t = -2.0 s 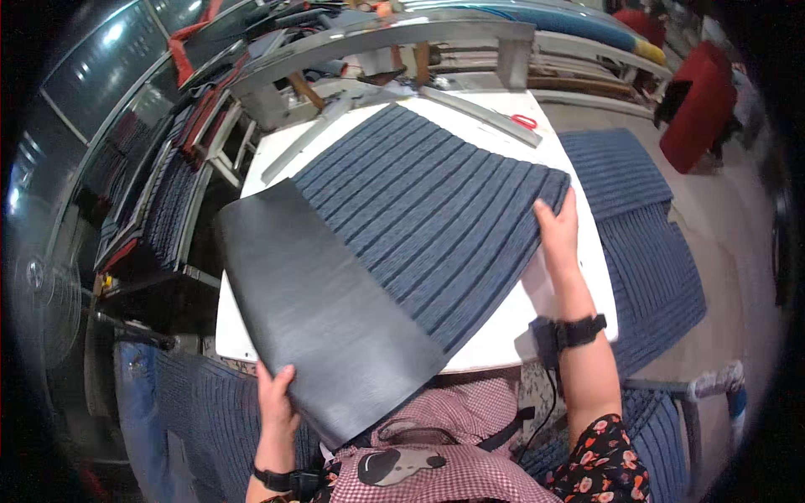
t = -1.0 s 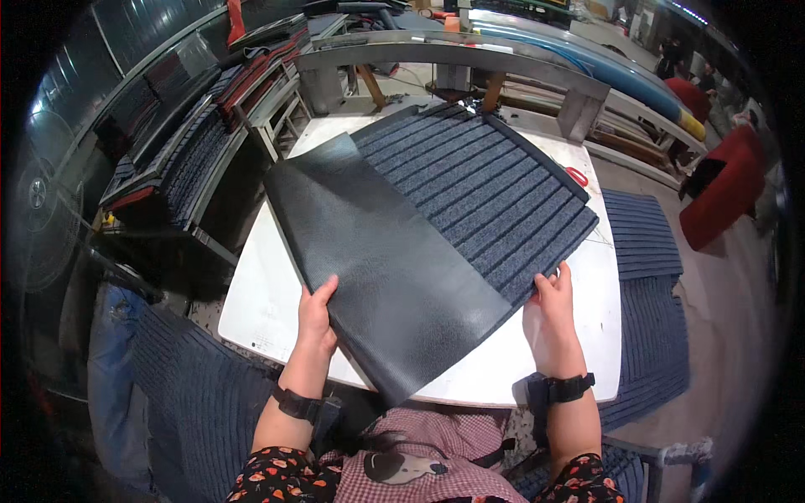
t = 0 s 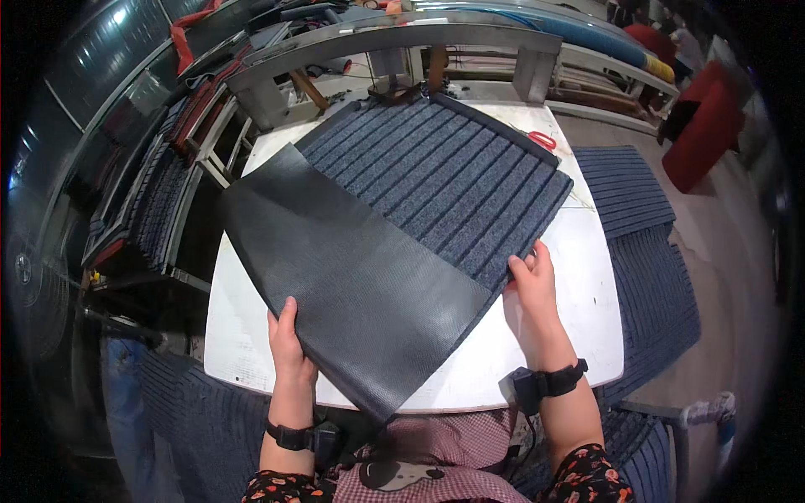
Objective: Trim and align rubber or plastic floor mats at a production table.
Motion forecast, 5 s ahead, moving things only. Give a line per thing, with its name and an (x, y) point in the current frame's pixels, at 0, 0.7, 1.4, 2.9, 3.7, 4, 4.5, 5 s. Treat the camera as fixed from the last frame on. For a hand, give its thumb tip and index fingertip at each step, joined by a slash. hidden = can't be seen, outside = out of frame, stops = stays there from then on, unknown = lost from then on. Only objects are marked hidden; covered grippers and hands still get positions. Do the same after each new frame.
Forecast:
blue ribbed floor mat with black backing: (396, 241) (378, 288) (391, 295) (399, 307) (392, 284) (387, 281) (378, 249) (370, 269)
red-handled scissors: (540, 140) (540, 140) (540, 140) (540, 140) (540, 140) (540, 140) (541, 147) (630, 222)
left hand: (291, 300)/(290, 289) (267, 314)/(270, 301) (398, 192)/(390, 164) (510, 322)/(529, 303) (546, 332)/(546, 320) (549, 307)/(547, 295) (558, 303)/(563, 299) (550, 309)/(553, 300)
right hand: (514, 257)/(521, 236) (489, 355)/(495, 349) (510, 218)/(511, 208) (546, 404)/(549, 388) (582, 370)/(581, 361) (607, 234)/(607, 218) (547, 154)/(552, 149) (629, 236)/(620, 233)

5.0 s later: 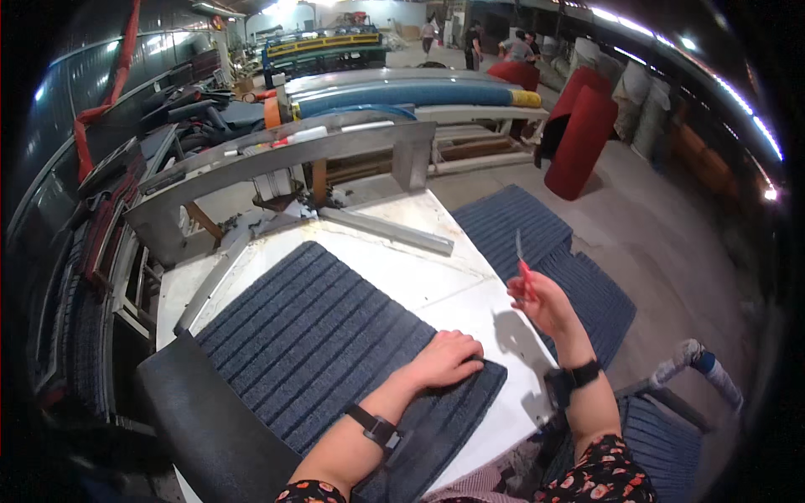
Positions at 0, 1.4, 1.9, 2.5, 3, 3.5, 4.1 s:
blue ribbed floor mat with black backing: (308, 384) (351, 368) (352, 367) (349, 365) stops
red-handled scissors: (525, 273) (516, 397) (517, 395) (519, 392) (523, 380) (523, 374) (519, 370)
right hand: (527, 282)/(518, 282) (504, 418)/(510, 407) (505, 415)/(512, 408) (510, 412)/(518, 407) (521, 402)/(533, 397) (524, 396)/(535, 391) (522, 393)/(533, 387)

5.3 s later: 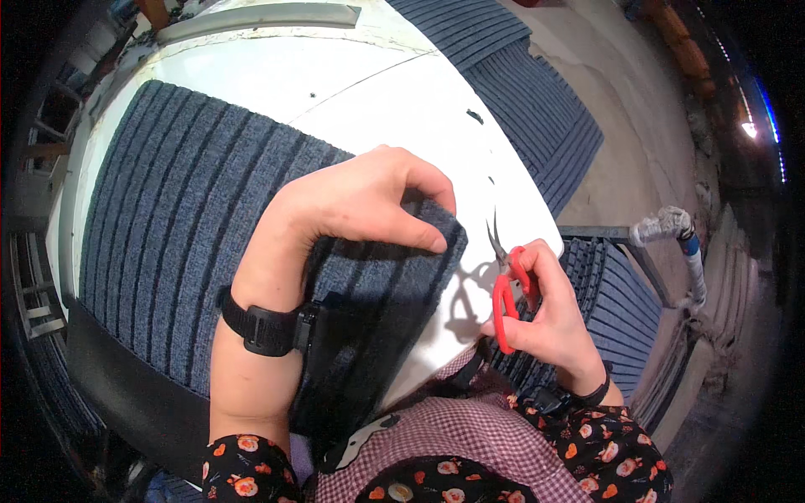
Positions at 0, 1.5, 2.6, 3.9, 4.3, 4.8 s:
red-handled scissors: (508, 277) (486, 277) (489, 276) (476, 286) stops
left hand: (437, 247)/(437, 219) (423, 248)/(425, 229) unknown
right hand: (486, 325)/(518, 283) (481, 317)/(514, 287) (483, 313)/(512, 290) (462, 332)/(488, 295) (459, 326)/(483, 295) (469, 315)/(492, 296)

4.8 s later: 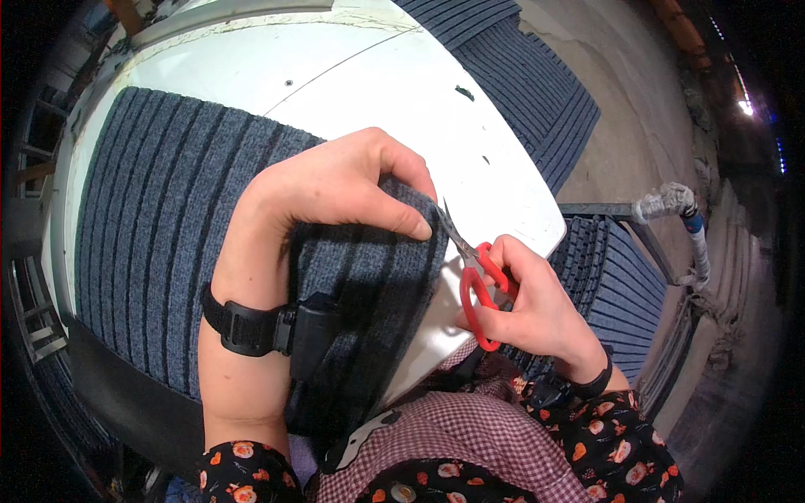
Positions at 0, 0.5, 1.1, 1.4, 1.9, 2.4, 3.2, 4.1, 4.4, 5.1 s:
blue ribbed floor mat with black backing: (201, 270) (202, 269) (201, 269) (199, 269) (197, 271) (200, 265) (183, 285) (210, 407) (211, 376) (214, 380)
red-handled scissors: (477, 269) (483, 260) (491, 253) (489, 250) (522, 208) (514, 182) outside outside stops
left hand: (417, 235)/(423, 215) (420, 234)/(424, 215) (418, 235)/(422, 218) (416, 233)/(421, 216) (413, 231)/(419, 210) (420, 211)/(442, 184) (430, 207)/(443, 185) (166, 393)/(126, 339) outside/(204, 494) (325, 463)/(275, 460)
right hand: (471, 307)/(494, 284) (479, 300)/(501, 275) (490, 292)/(513, 266) (490, 287)/(512, 261) (511, 244)/(528, 219) (508, 204)/(518, 198) outside (497, 313)/(491, 237) (382, 158)/(396, 92) (313, 133)/(334, 74)

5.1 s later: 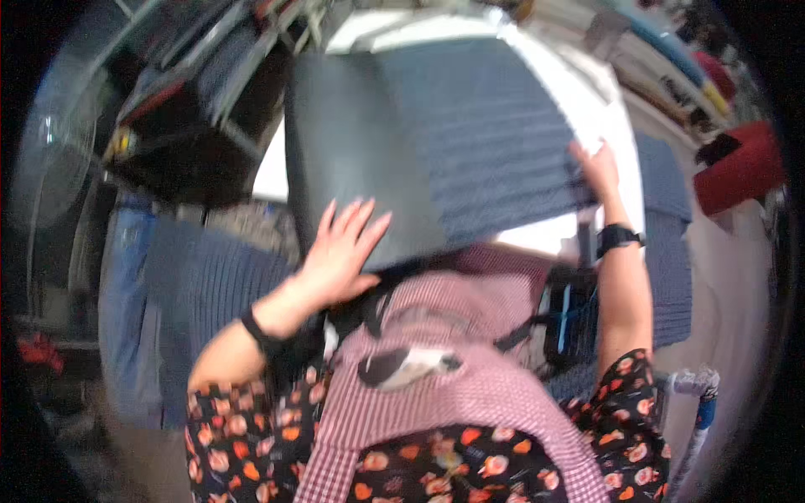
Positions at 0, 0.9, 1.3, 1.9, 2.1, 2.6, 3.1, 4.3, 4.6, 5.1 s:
blue ribbed floor mat with black backing: (421, 157) (502, 140) (494, 139) (489, 122) (504, 125) (491, 133) (492, 123) (512, 109) (499, 125) (499, 140)
left hand: (373, 279)/(386, 215) (342, 145)/(353, 141) (353, 144)/(346, 129) (364, 88)/(356, 76) (374, 94)/(371, 84) (371, 85)/(358, 84) (364, 88)/(361, 80) (291, 3)/outside (383, 244)/(397, 242) (436, 210)/(450, 208)
right hand: (571, 145)/(590, 139) (570, 178)/(568, 163) (560, 215)/(588, 213) (540, 216)/(563, 209) (556, 224)/(577, 218) unknown

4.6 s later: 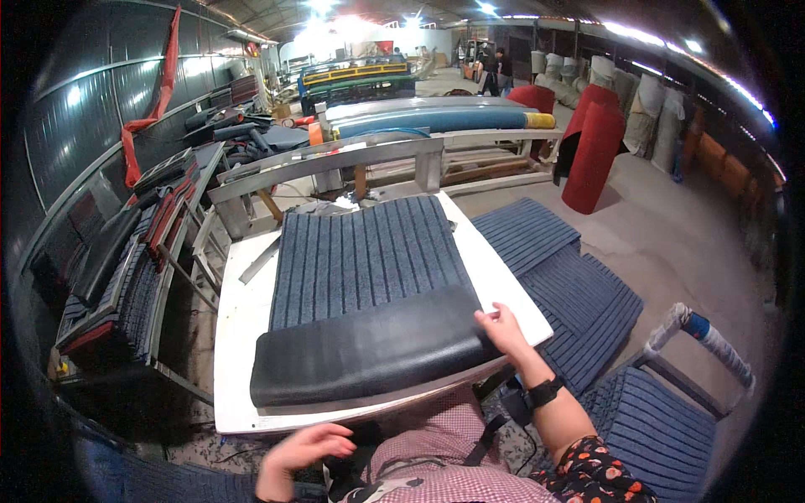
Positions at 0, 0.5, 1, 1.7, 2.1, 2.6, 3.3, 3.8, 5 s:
blue ribbed floor mat with black backing: (371, 304) (375, 323) (334, 360) (335, 318) (332, 313) (337, 312) (339, 317) (355, 358) (347, 393)
left hand: (337, 440)/(347, 433) (360, 399)/(369, 390) (276, 440)/(276, 431) (288, 370)/(286, 371) (282, 366)/(275, 362) (281, 363)/(272, 360) (279, 368)/(274, 366) (249, 396)/(251, 396) (227, 419)/(216, 407)
right hand: (478, 313)/(488, 310) (493, 424)/(494, 417) (429, 373)/(432, 363) (425, 337)/(424, 324) (414, 339)/(416, 330) (414, 338)/(415, 331) (413, 336)/(418, 326) (428, 428)/(425, 420) (504, 359)/(509, 331)

